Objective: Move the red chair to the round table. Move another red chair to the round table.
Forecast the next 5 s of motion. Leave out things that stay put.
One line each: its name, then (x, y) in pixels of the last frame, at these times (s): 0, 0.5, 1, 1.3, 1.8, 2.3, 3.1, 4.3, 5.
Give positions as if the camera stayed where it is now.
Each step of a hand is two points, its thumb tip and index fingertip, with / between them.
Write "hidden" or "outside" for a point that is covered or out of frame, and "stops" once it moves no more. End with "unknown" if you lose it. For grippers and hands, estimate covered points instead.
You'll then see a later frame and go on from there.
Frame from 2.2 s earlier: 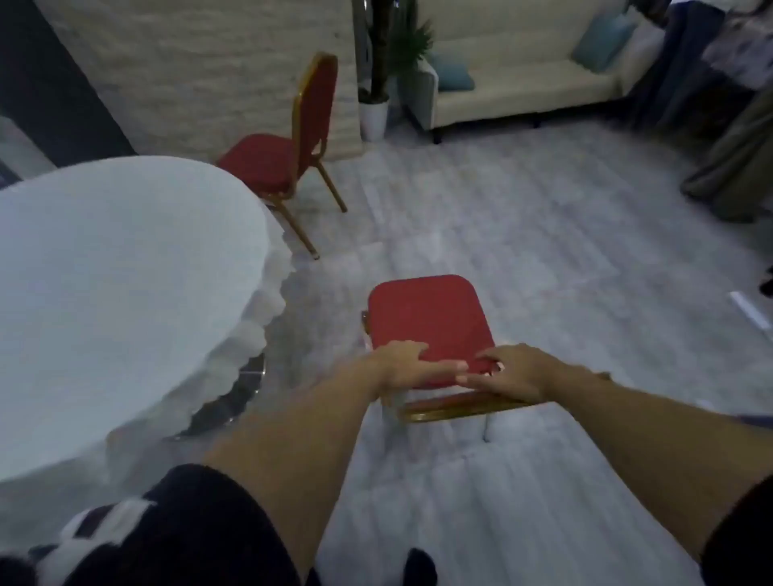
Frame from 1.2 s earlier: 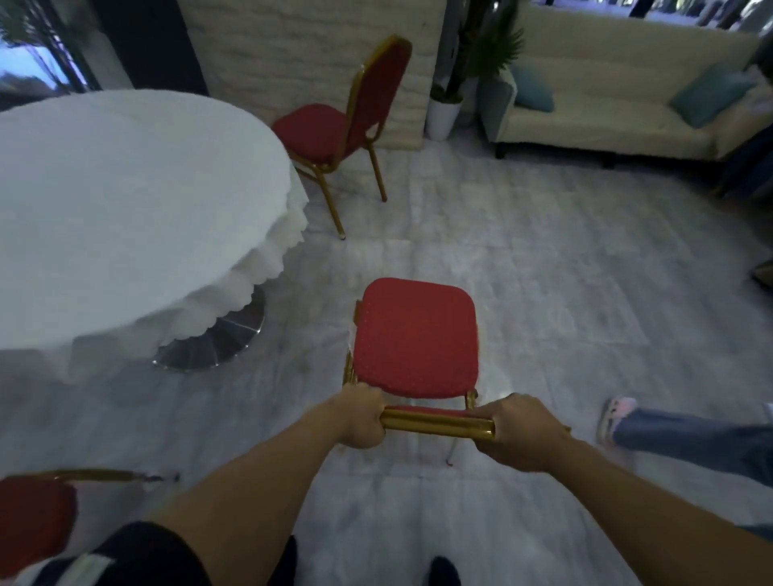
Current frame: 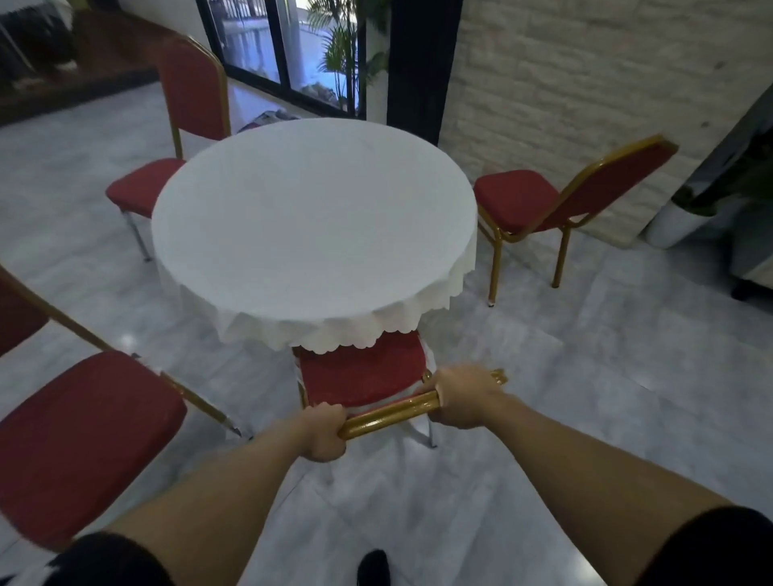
red chair with gold frame and white legs: (368, 381) (373, 386) (411, 381) stops
red chair with gold frame and gold legs: (550, 205) (550, 205) (550, 205) (550, 205) (550, 205) (550, 205) (542, 201) (524, 243) (470, 236)
left hand: (336, 444)/(340, 435) (383, 449)/(367, 403) (547, 215)/(514, 202) (663, 203)/(618, 190) (716, 146)/(669, 146) (711, 112)/(664, 117) (641, 159)/(613, 155) (669, 175)/(666, 173) (588, 154)/(578, 157)
right hand: (432, 405)/(415, 406) (421, 405)/(431, 391) (577, 230)/(574, 249) (689, 211)/(683, 219) (748, 151)/(745, 153) (728, 116)/(731, 111) (666, 157)/(642, 138) (646, 153)/(642, 158) (566, 137)/(562, 144)

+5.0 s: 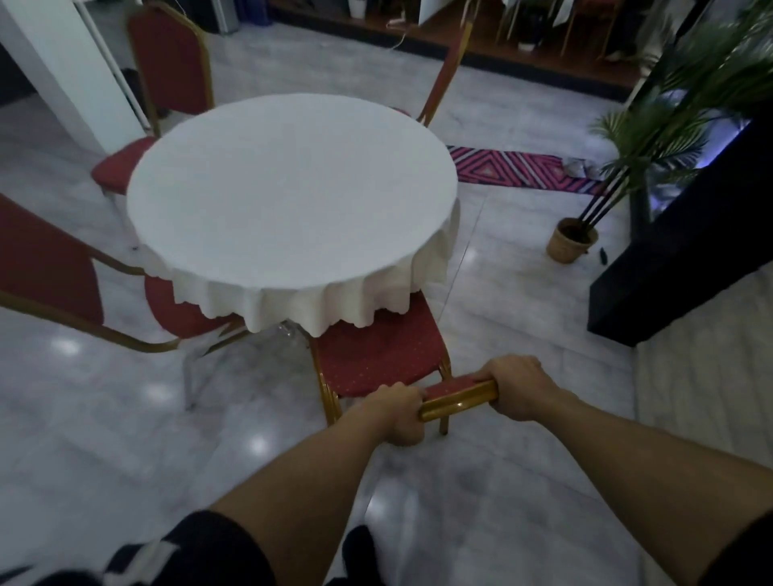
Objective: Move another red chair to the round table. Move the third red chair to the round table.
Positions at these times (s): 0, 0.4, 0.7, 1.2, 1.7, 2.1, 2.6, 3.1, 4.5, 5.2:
red chair with gold frame and gold legs: (389, 362) (411, 353) (416, 339) (390, 348) stops
red chair with gold frame and white legs: (437, 91) (437, 91) (437, 91) (437, 91) (437, 91) (437, 91) (437, 91) (437, 91) (427, 61) (427, 83)
left hand: (413, 423)/(422, 415) (476, 380)/(470, 362) (501, 350)/(486, 328) (554, 284)/(501, 290) (566, 119)/(529, 124) (590, 97)/(552, 104) (579, 59)/(543, 67) (534, 12)/(507, 23) (471, 34)/(457, 44) (475, 49)/(468, 56)
right hand: (489, 394)/(471, 392) (530, 339)/(501, 334) (537, 307)/(511, 306) (560, 280)/(523, 260) (581, 116)/(576, 132) (622, 73)/(600, 95) (600, 50)/(592, 61) (555, 6)/(552, 13) (474, 34)/(452, 24) (463, 45)/(461, 50)

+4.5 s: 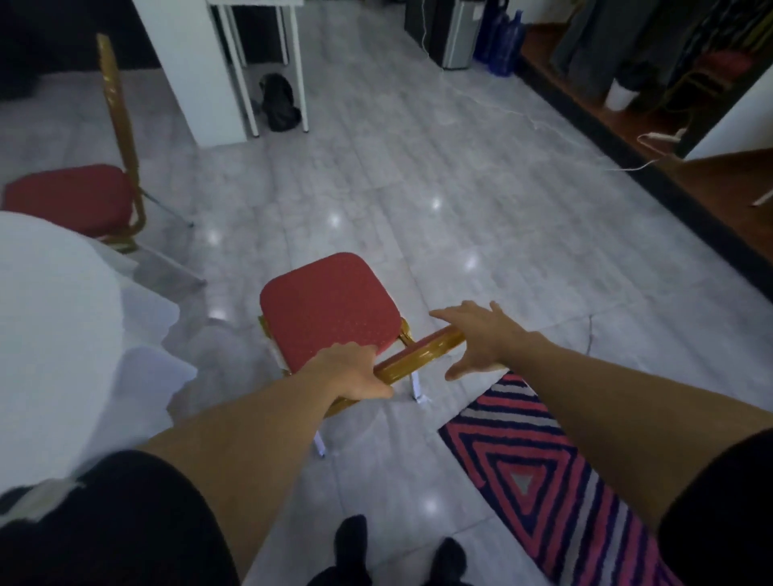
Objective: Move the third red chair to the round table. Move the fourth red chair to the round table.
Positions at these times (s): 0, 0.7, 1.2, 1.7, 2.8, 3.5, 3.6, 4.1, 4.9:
red chair with gold frame and white legs: (344, 329) (334, 354) (266, 451) (225, 454) (221, 415) stops
left hand: (396, 388)/(375, 367) (396, 420)/(394, 406) (396, 541)/(383, 520) (285, 539)/(284, 514) (241, 336)/(176, 364) (226, 103)/(185, 115) (225, 89)/(186, 101) (175, 25)/(139, 33) (121, 15)/(81, 25)
right hand: (441, 376)/(428, 308) (454, 352)/(444, 356) (397, 407)/(388, 412) (309, 397)/(297, 414) (236, 314)/(200, 296) (237, 96)/(235, 95) (233, 82)/(234, 82) (195, 19)/(201, 20) (131, 6)/outside

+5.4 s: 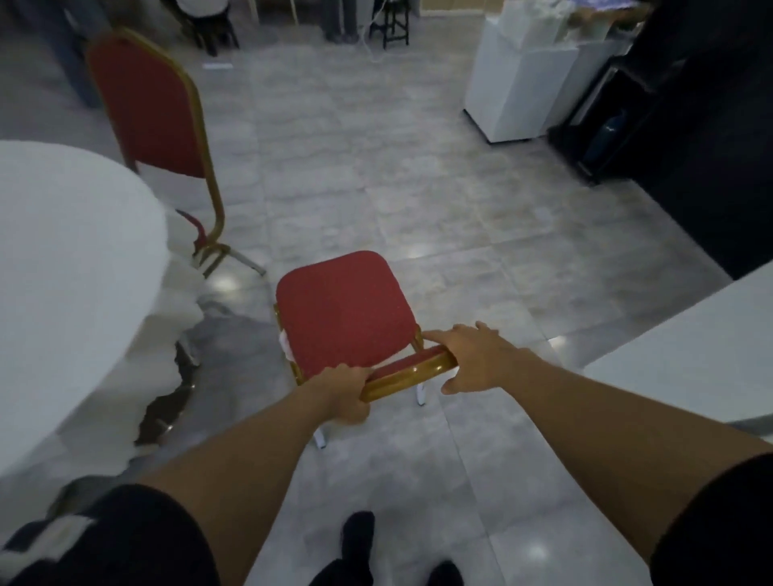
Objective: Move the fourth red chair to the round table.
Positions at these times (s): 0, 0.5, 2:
red chair with gold frame and white legs: (353, 329) (353, 343) (237, 388)
left hand: (362, 410)/(369, 380) (390, 419)/(398, 385) (266, 410)/(268, 382)
right hand: (440, 387)/(421, 334) (474, 360)/(440, 372) (297, 304)/(293, 323)

